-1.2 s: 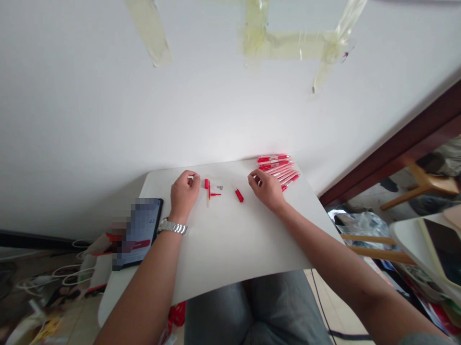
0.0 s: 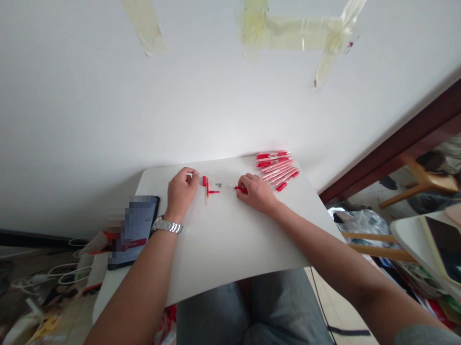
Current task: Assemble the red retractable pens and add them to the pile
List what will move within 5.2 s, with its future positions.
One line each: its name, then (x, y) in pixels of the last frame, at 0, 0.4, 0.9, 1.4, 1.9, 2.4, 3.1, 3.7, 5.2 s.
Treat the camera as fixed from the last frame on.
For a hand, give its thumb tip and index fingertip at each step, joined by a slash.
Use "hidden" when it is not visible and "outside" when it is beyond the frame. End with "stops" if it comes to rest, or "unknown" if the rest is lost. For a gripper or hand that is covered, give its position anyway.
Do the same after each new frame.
small white pen mechanism piece: (189, 174) (189, 174) (195, 176) (198, 180) (217, 183) (219, 183) hidden hidden hidden
left hand: (197, 174)/(198, 176) (196, 174)/(197, 176) (201, 176)/(202, 177) (204, 181)/(203, 182) (220, 187)/(221, 182) (219, 187)/(222, 183) (209, 183)/(211, 178) (212, 184)/(212, 178) (212, 179)/(209, 173)

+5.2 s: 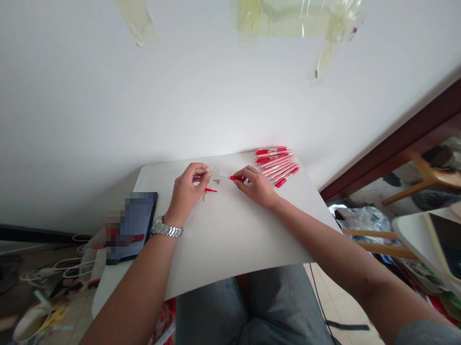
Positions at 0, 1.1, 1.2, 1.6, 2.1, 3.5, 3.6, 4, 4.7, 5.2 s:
thin red pen plunger: (211, 191) (211, 191) (211, 191) (211, 191) (211, 191) (212, 190) (212, 190) (213, 187) (212, 176) (213, 175)
left hand: (210, 175)/(207, 169) (214, 177)/(216, 177) (214, 177)/(217, 176) (215, 178)/(217, 176) (211, 177)/(214, 174) (208, 191)/(212, 188) (208, 192)/(212, 188) (211, 188)/(212, 189) (208, 179)/(211, 177) (209, 179)/(212, 177)

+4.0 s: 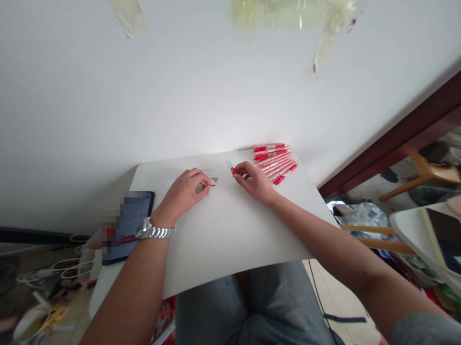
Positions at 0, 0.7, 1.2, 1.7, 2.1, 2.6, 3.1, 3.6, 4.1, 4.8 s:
thin red pen plunger: (210, 185) (209, 173) (211, 173) (214, 177) (216, 176) (216, 175) (220, 177) (226, 173) (230, 171) hidden
left hand: (209, 186)/(210, 187) (205, 177)/(208, 175) (206, 177)/(209, 175) (210, 178)/(213, 178) (210, 178)/(213, 174) stops

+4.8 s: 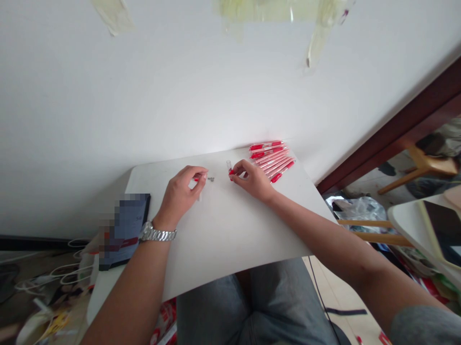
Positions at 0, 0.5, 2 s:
left hand: (205, 176)/(207, 173) (194, 173)/(196, 171) (194, 177)/(194, 176)

